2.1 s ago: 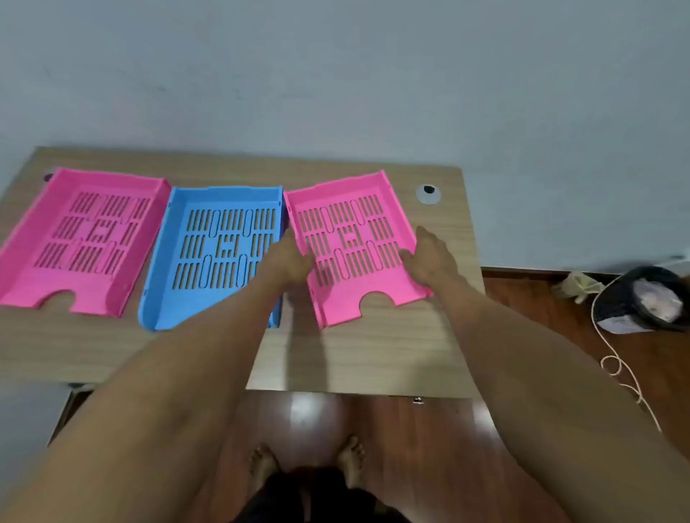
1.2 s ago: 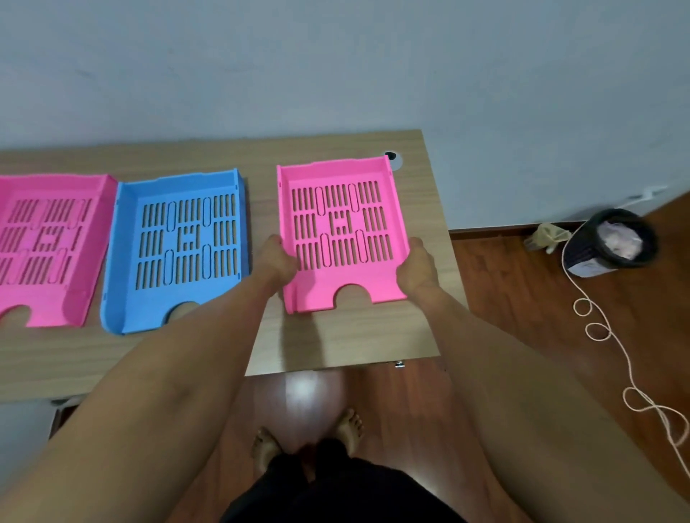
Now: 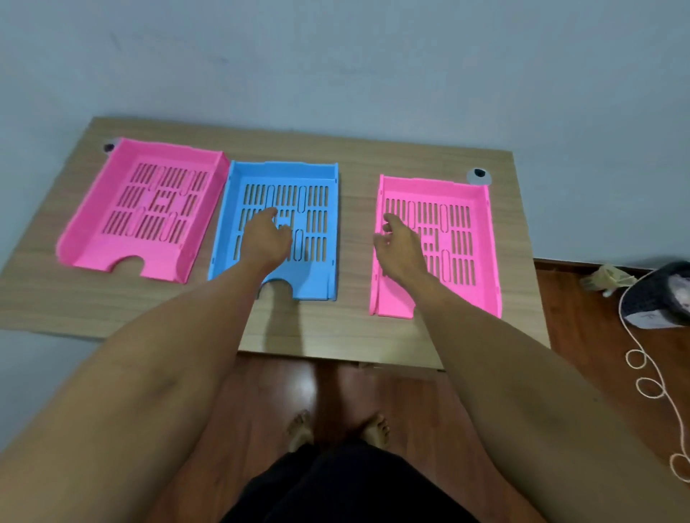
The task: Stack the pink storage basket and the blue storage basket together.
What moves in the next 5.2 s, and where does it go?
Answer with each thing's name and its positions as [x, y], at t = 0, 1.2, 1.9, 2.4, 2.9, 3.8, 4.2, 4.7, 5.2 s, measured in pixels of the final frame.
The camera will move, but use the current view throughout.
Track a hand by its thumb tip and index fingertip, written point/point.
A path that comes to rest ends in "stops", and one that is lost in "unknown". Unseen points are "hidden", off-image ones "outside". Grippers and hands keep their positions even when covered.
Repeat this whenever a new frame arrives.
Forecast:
blue storage basket: [282, 224] [331, 194] [435, 226] [434, 230] [433, 229] [453, 229] stops
pink storage basket: [154, 206] [154, 206] [154, 206] [154, 206] [154, 206] [154, 206] [163, 206] [172, 214] [185, 197]
left hand: [285, 225]/[272, 209] [261, 231]/[261, 221] [384, 256]/[380, 249] [387, 256]/[380, 253] [386, 254]/[378, 257] [147, 230]/[141, 218] [64, 241]/[68, 234] [65, 262]/[74, 253] [59, 251]/[86, 234]
right hand: [380, 236]/[386, 215] [393, 250]/[389, 232] [514, 278]/[507, 263] [513, 274]/[501, 275] [517, 270]/[513, 275] [256, 235]/[259, 225] [176, 249]/[195, 233] [196, 259]/[199, 249] [212, 256]/[207, 240]

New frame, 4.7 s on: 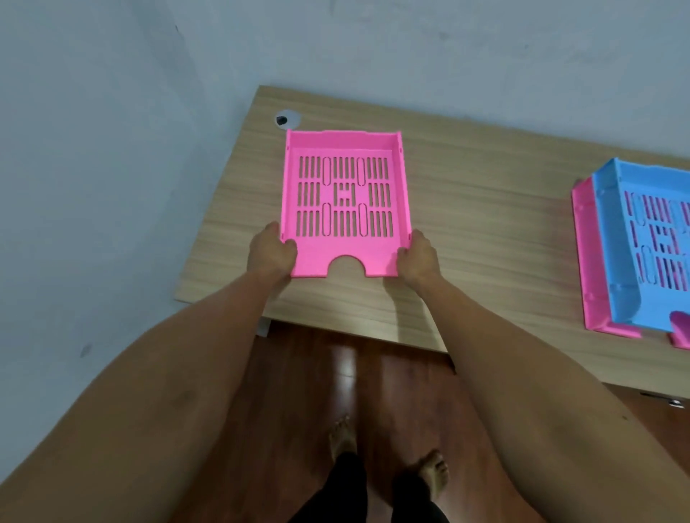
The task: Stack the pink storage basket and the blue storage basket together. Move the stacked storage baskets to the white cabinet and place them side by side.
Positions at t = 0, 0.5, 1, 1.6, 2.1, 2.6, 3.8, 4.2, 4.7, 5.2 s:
pink storage basket: [592, 264] [592, 264] [592, 264] [592, 264] [592, 264] [592, 264] [582, 300] [575, 301] [581, 293] [552, 271]
blue storage basket: [653, 242] [653, 242] [653, 242] [653, 242] [653, 242] [653, 242] [615, 292] [608, 293] [618, 282] [589, 260]
pink storage basket: [344, 198] [375, 183] [537, 153] [685, 200] [667, 226] [666, 226] [662, 226] [654, 225] [673, 212] [640, 180]
left hand: [285, 244]/[283, 234] [308, 234]/[324, 217] [487, 215]/[503, 196] [689, 267]/outside [677, 282]/[673, 271] outside/[678, 263] outside/[685, 275] outside/[657, 271] outside/[672, 256] outside/[657, 255]
right hand: [412, 252]/[406, 241] [456, 253]/[439, 234] [670, 262]/[648, 241] outside outside outside outside outside outside outside

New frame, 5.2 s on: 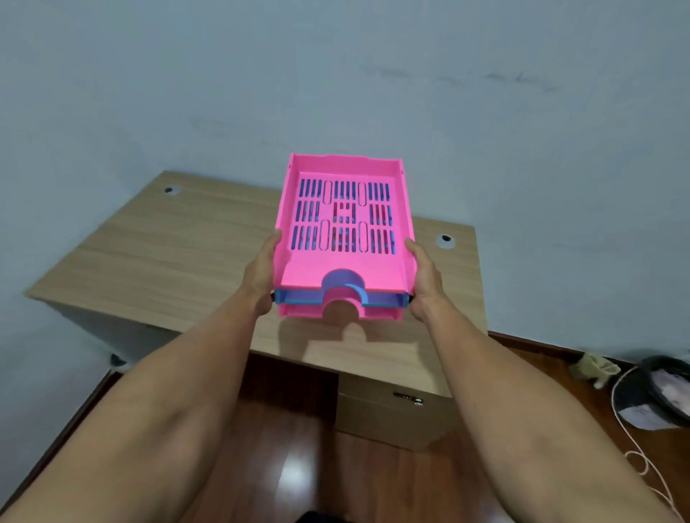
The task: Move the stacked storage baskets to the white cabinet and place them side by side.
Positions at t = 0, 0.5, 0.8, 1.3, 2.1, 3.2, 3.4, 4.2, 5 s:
pink storage basket: [342, 295] [159, 363] outside hidden hidden hidden hidden hidden hidden
blue storage basket: [343, 278] [152, 340] outside hidden hidden hidden hidden hidden hidden
pink storage basket: [344, 217] [105, 269] outside hidden hidden hidden hidden hidden hidden
left hand: [281, 231]/[295, 246] outside/[53, 327] outside unknown
right hand: [398, 243]/[390, 254] [192, 280]/[202, 287] outside unknown

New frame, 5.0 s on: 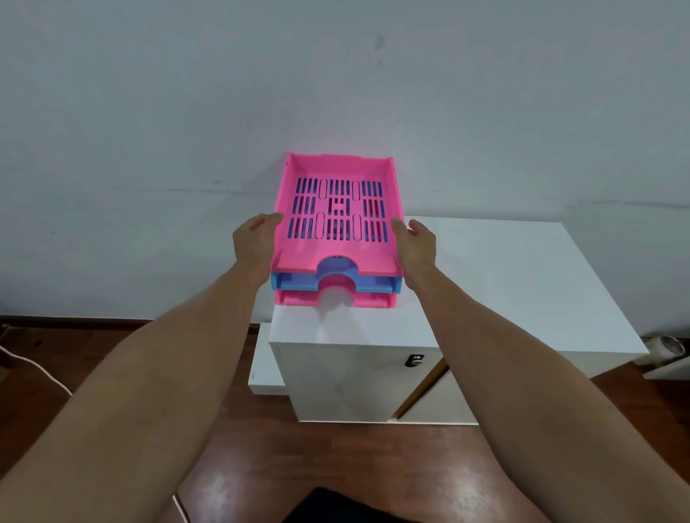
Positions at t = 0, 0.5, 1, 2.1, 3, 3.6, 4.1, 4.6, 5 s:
blue storage basket: [337, 265] [337, 265] [337, 265] [337, 265] [337, 265] [337, 265] [337, 265] [343, 231] [340, 229]
pink storage basket: [339, 210] [346, 208] [436, 209] [461, 285] [444, 255] [443, 249] [445, 255] stops
left hand: [282, 222]/[283, 225] [280, 239]/[299, 226] [381, 254]/[400, 235] [424, 337]/[418, 312] [414, 307]/[396, 312] [411, 296]/[404, 313] [362, 284]/[351, 281] [291, 268]/[275, 254] [274, 277]/[280, 262]
right hand: [396, 223]/[409, 225] [418, 247]/[398, 238] [529, 257]/[510, 249] [555, 336]/[534, 328] [522, 300]/[505, 294] [500, 277]/[506, 272] [478, 264]/[480, 244] [401, 267]/[397, 264] [408, 279]/[389, 265]

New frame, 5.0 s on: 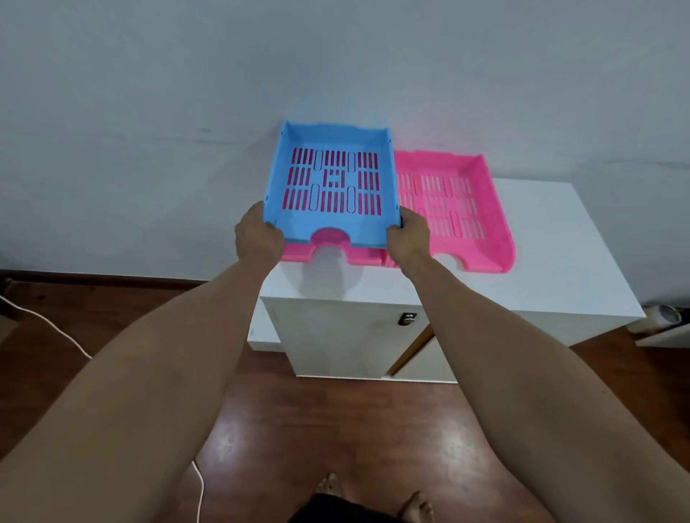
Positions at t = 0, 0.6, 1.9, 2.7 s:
blue storage basket: [333, 182] [416, 159] [522, 209] [509, 213]
left hand: [264, 230]/[270, 215] [356, 222]/[368, 200] [534, 260]/[513, 232] [520, 259]/[496, 233]
right hand: [402, 236]/[384, 221] [519, 236]/[496, 211] [670, 271]/[647, 251] [635, 267]/[616, 252]

